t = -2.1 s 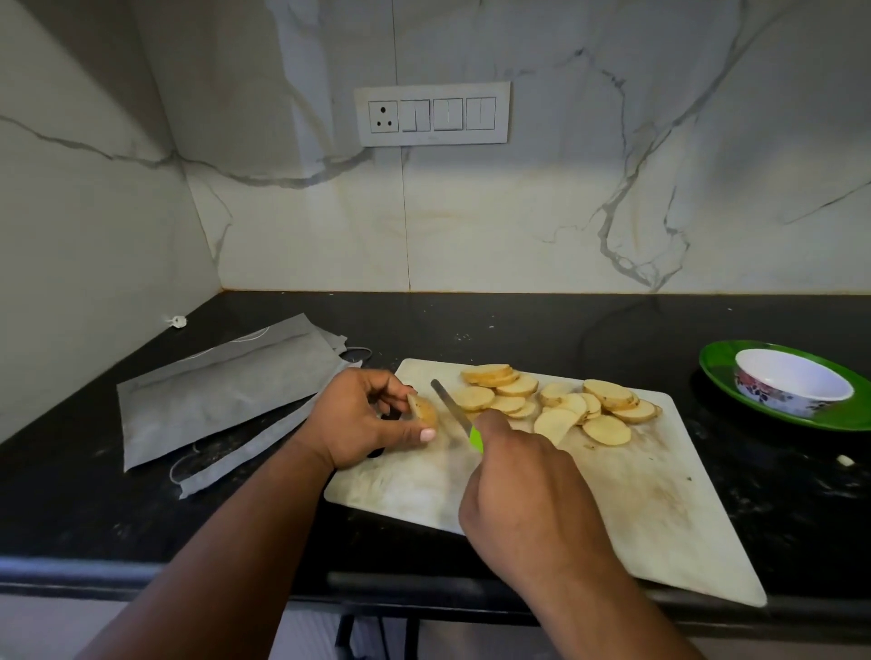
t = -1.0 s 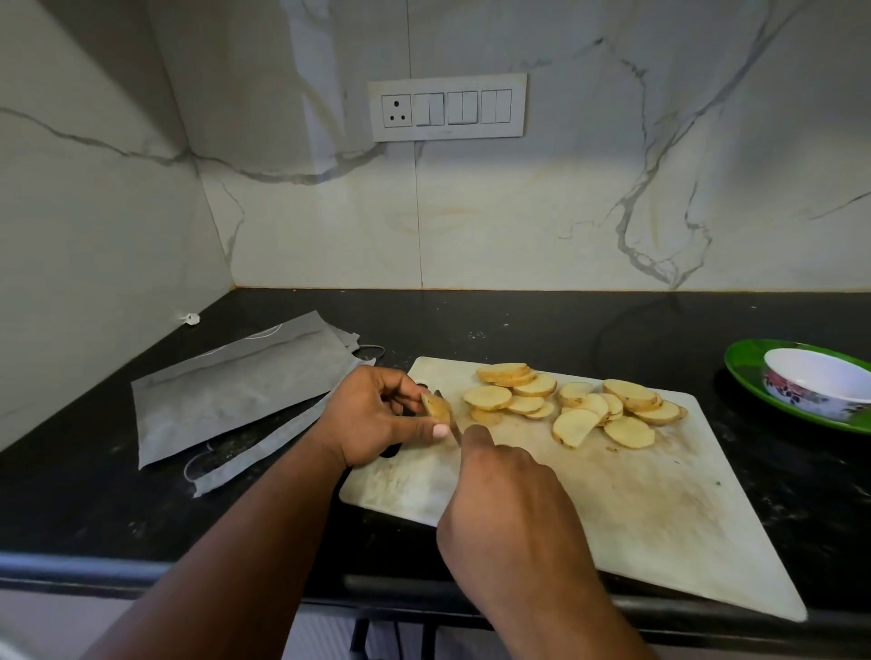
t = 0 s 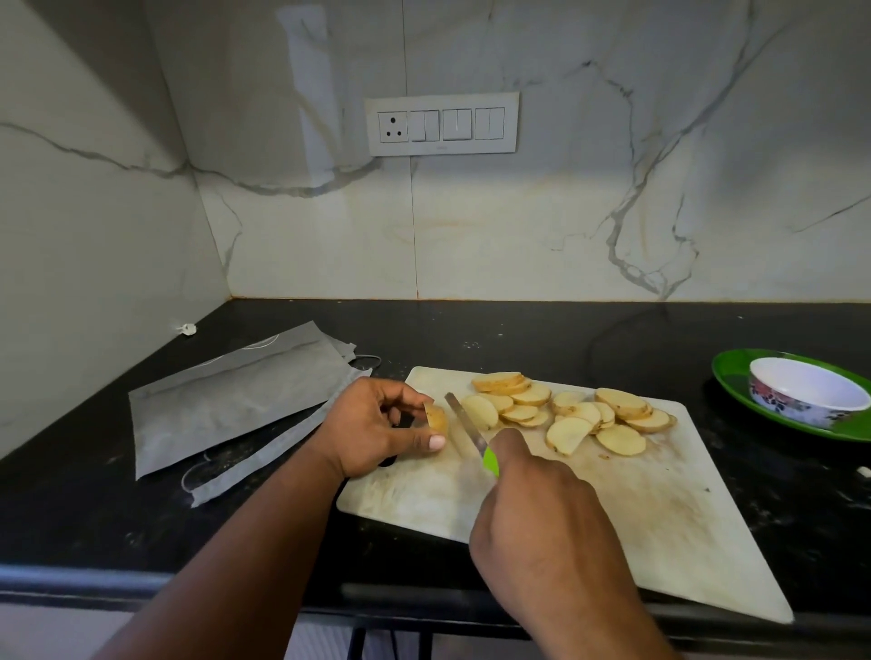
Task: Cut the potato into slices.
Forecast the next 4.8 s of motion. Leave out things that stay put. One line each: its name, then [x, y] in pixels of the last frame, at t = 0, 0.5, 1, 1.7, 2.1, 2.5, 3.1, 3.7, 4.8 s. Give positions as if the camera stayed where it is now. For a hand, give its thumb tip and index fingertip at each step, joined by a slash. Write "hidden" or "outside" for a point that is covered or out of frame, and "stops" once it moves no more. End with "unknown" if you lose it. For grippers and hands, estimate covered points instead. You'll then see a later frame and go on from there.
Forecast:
small knife with green handle: [482, 448] [468, 444] [453, 447] [452, 425] [453, 447] [463, 452] [478, 460] [509, 455] [552, 484]
left hand: [442, 441]/[436, 410] [444, 437]/[439, 415] [452, 429]/[442, 411] [455, 426]/[446, 412] [451, 436]/[424, 413] [449, 427]/[440, 392] [446, 423]/[435, 388] [453, 434]/[449, 394] [475, 440]/[473, 432]
right hand: [479, 467]/[481, 418] [464, 462]/[466, 416] [448, 476]/[451, 423] [458, 466]/[454, 415] [453, 485]/[454, 429] [451, 466]/[450, 405] [486, 490]/[478, 434] [511, 470]/[509, 427] [556, 491]/[543, 436]

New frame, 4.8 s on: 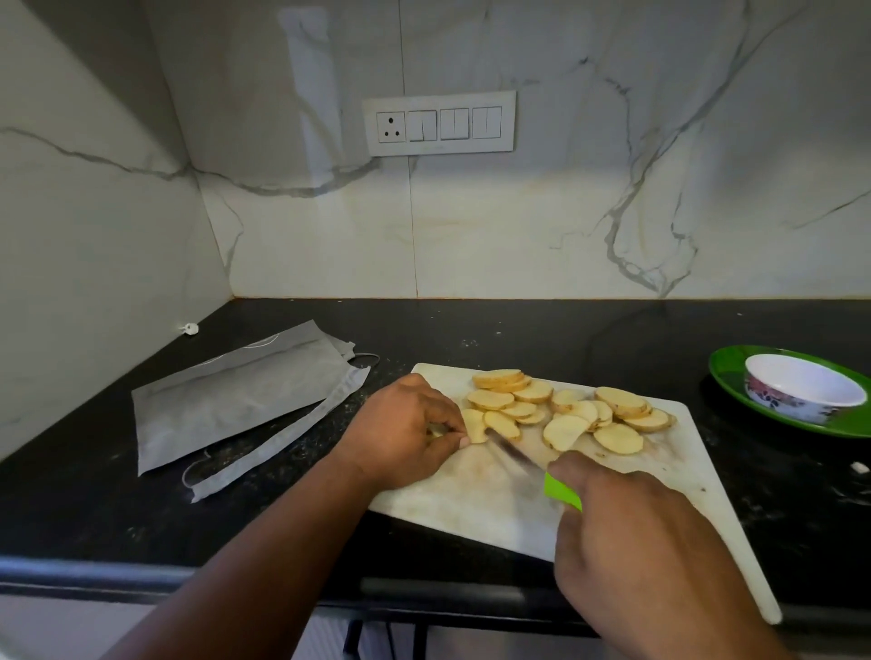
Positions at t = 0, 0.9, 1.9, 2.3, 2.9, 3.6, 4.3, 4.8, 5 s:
small knife with green handle: [542, 478] [499, 443] [488, 446] [474, 444] [469, 462] [455, 459] [459, 464] [473, 455] [470, 455]
left hand: [470, 436]/[468, 429] [410, 426]/[444, 391] [444, 449]/[436, 394] [437, 440]/[434, 410] [433, 436]/[427, 417] [441, 432]/[426, 397] [442, 436]/[441, 392] [448, 457]/[466, 428] [449, 454]/[462, 427]
right hand: [545, 484]/[533, 430] [504, 449]/[498, 408] [488, 452]/[483, 419] [473, 451]/[466, 406] [476, 470]/[465, 425] [454, 475]/[447, 437] [462, 500]/[455, 451] [477, 456]/[459, 409] [478, 458]/[457, 412]

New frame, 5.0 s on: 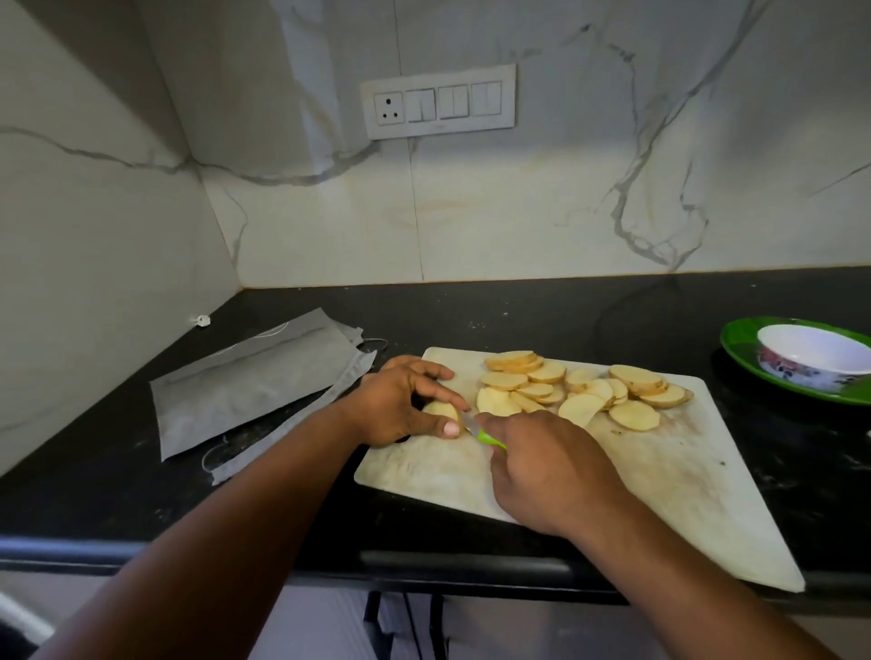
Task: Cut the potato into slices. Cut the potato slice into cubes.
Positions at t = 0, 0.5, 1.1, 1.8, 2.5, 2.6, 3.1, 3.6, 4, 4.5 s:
small knife with green handle: [478, 433] [474, 478] [455, 429] [656, 327] [459, 327] [448, 327] [465, 315] [482, 303] [447, 324] [481, 313]
potato end piece: [441, 415] [441, 412] [450, 413] [478, 402] hidden hidden hidden hidden hidden hidden
pile of potato slices: [578, 391] [578, 391] [578, 391] [561, 388] [451, 372] [441, 374] [442, 397] [442, 394] [435, 388] [451, 394]
white cutting board: [570, 452] [570, 452] [570, 452] [578, 442] [510, 416] stops
left hand: [458, 433]/[470, 407] [459, 420]/[467, 402] [423, 353]/[434, 370] [520, 450]/[514, 333] [497, 406]/[461, 321] [488, 397]/[453, 318] [426, 324]/[428, 338] [374, 309]/[411, 321] [471, 445]/[453, 327] [431, 348]/[427, 334]
right hand: [486, 436]/[464, 391] [490, 486]/[462, 434] [464, 470]/[453, 406] [650, 346]/[656, 370] [465, 346]/[468, 366] [455, 348]/[460, 370] [460, 327]/[444, 335] [478, 324]/[455, 327] [443, 337]/[432, 347] [481, 346]/[464, 348]

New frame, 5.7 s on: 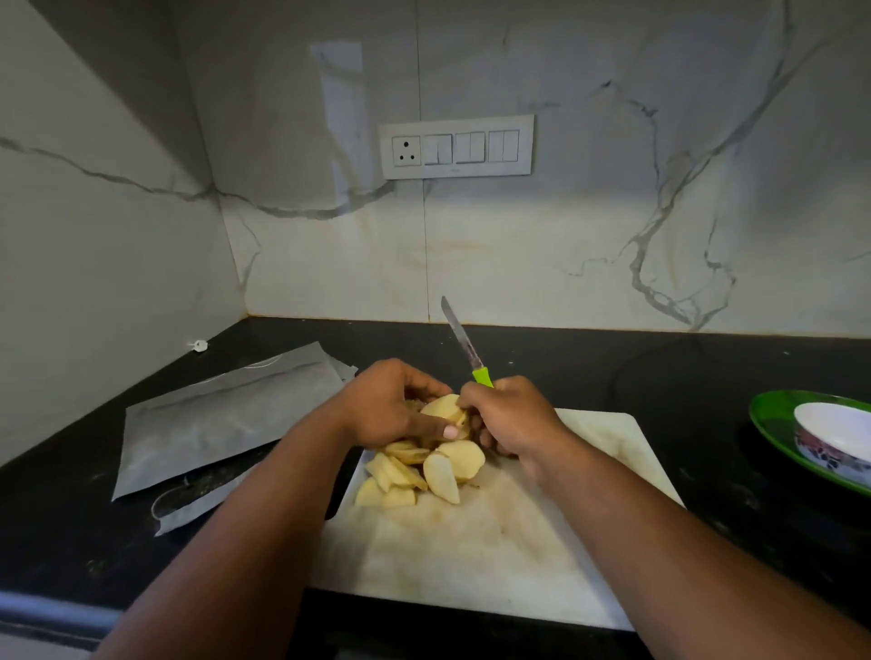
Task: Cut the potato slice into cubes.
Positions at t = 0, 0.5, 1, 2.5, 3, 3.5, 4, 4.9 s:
small knife with green handle: [478, 366] [476, 362] [507, 339] [626, 459] [621, 468] [640, 474] [638, 502] [621, 493]
small stack of potato slices: [444, 411] [437, 397] [472, 391] [570, 448] stops
left hand: [457, 432]/[456, 401] [447, 403]/[451, 381] [494, 419]/[487, 361] [579, 457]/[566, 429] [579, 455]/[566, 431] [580, 458]/[566, 433] [580, 456]/[566, 432] [573, 451]/[561, 443]
right hand: [459, 395]/[464, 413] [449, 385]/[446, 394] [486, 365]/[485, 371] [641, 480]/[623, 446] [626, 493]/[614, 464] [654, 503]/[636, 469] [651, 532]/[625, 480] [639, 521]/[607, 476]

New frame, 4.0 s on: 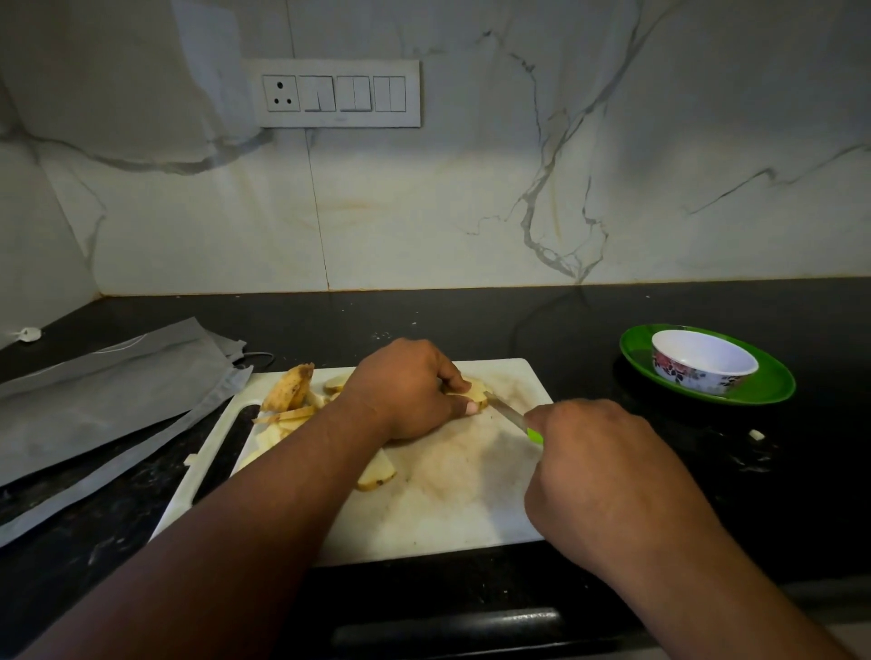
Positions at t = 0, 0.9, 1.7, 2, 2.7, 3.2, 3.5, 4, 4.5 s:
small knife with green handle: [527, 429] [512, 423] [502, 420] [521, 423] [520, 443] [478, 396] [509, 442] [478, 395] [520, 433]
left hand: [479, 399]/[466, 380] [472, 395]/[462, 390] [467, 394]/[462, 390] [467, 395]/[463, 389] [465, 397]/[459, 390] [465, 398]/[456, 394] [465, 396]/[455, 392] [453, 394]/[455, 392] [457, 390]/[455, 387]
right hand: [538, 453]/[515, 411] [528, 445]/[500, 410] [508, 441]/[484, 406] [532, 442]/[506, 401] [528, 456]/[501, 405] [487, 410]/[470, 397] [511, 461]/[486, 407] [485, 409]/[467, 386] [524, 453]/[501, 397]

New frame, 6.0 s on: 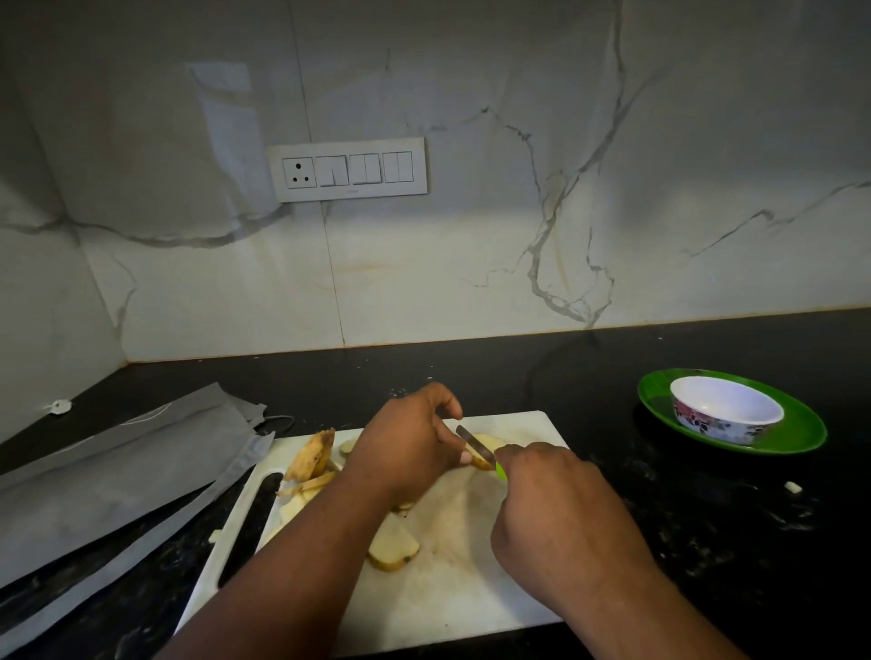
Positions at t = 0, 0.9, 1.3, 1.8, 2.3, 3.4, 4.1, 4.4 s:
small knife with green handle: [495, 464] [501, 488] [519, 518] [522, 514] [521, 518] [540, 404] [502, 413] [497, 414]
small stack of potato slices: [483, 450] [495, 453] [505, 458] [505, 456] [505, 456] [503, 454] [499, 454] [493, 447]
left hand: [474, 453]/[464, 417] [475, 457]/[475, 425] [485, 468]/[493, 453] [484, 464]/[489, 431] [490, 466]/[493, 432] [487, 483]/[484, 426] [485, 464]/[482, 425] [489, 463]/[478, 437]
right hand: [498, 474]/[481, 442] [518, 512]/[488, 459] [530, 532]/[505, 471] [530, 537]/[511, 495] [524, 549]/[505, 510] [568, 465]/[553, 448] [529, 443]/[539, 450] [491, 472]/[521, 452]

